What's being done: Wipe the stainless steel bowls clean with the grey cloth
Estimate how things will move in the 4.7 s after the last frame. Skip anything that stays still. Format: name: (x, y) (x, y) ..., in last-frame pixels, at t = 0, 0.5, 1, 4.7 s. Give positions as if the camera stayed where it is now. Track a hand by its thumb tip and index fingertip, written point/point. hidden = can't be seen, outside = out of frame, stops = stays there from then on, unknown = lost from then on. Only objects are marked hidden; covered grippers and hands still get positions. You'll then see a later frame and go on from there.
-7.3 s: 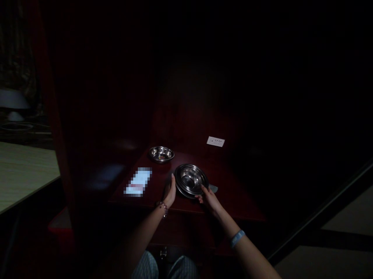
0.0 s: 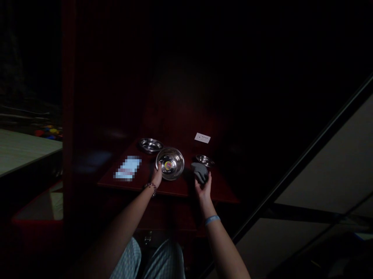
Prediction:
grey cloth: (200, 172) (192, 166) (183, 169) (184, 168)
right hand: (206, 170)/(203, 171) (193, 167)/(193, 164) (187, 171)/(197, 170) (182, 169)/(179, 173)

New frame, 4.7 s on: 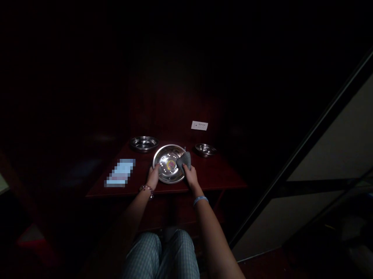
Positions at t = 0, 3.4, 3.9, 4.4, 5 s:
left hand: (159, 163)/(160, 162) (159, 156)/(161, 159) (162, 157)/(164, 159) (164, 161)/(162, 162) (165, 158)/(165, 161)
right hand: (182, 163)/(180, 167) (188, 171)/(192, 167) (186, 168)/(189, 167) (184, 168)/(187, 167) (184, 168)/(186, 168)

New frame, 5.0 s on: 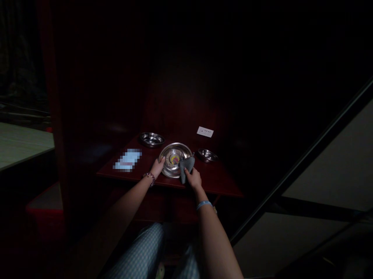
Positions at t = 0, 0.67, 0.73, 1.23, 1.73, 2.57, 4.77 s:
grey cloth: (186, 167) (192, 161) (193, 161) (193, 163) (193, 163) (196, 166) (192, 167)
right hand: (185, 168)/(186, 168) (192, 164)/(192, 163) (192, 164)/(192, 163) (192, 164)/(192, 164) (191, 165)/(192, 164) (195, 164)/(193, 168) (190, 167)/(192, 168)

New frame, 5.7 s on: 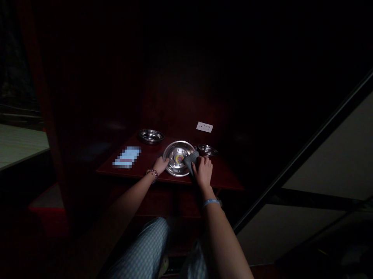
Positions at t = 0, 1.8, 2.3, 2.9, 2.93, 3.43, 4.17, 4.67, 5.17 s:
grey cloth: (192, 160) (191, 162) (184, 162) (184, 163) (184, 162) (178, 164) (177, 163) (175, 161) (175, 159)
right hand: (194, 162)/(197, 157) (175, 167)/(173, 163) (171, 169)/(167, 165) (168, 170)/(165, 164) (168, 170)/(166, 164) (180, 164)/(180, 168) (173, 168)/(171, 167) (168, 169)/(168, 161) (169, 168)/(168, 159)

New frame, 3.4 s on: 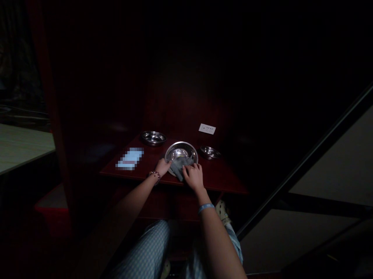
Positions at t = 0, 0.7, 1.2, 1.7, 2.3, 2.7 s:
left hand: (171, 161)/(173, 162) (176, 161)/(175, 162) (176, 155)/(175, 161) (179, 155)/(177, 161) (178, 157)/(176, 161) (174, 160)/(173, 163)
right hand: (183, 166)/(182, 170) (175, 170)/(173, 169) (170, 171)/(170, 163) (171, 170)/(170, 161) (175, 168)/(174, 160) (179, 165)/(178, 162)

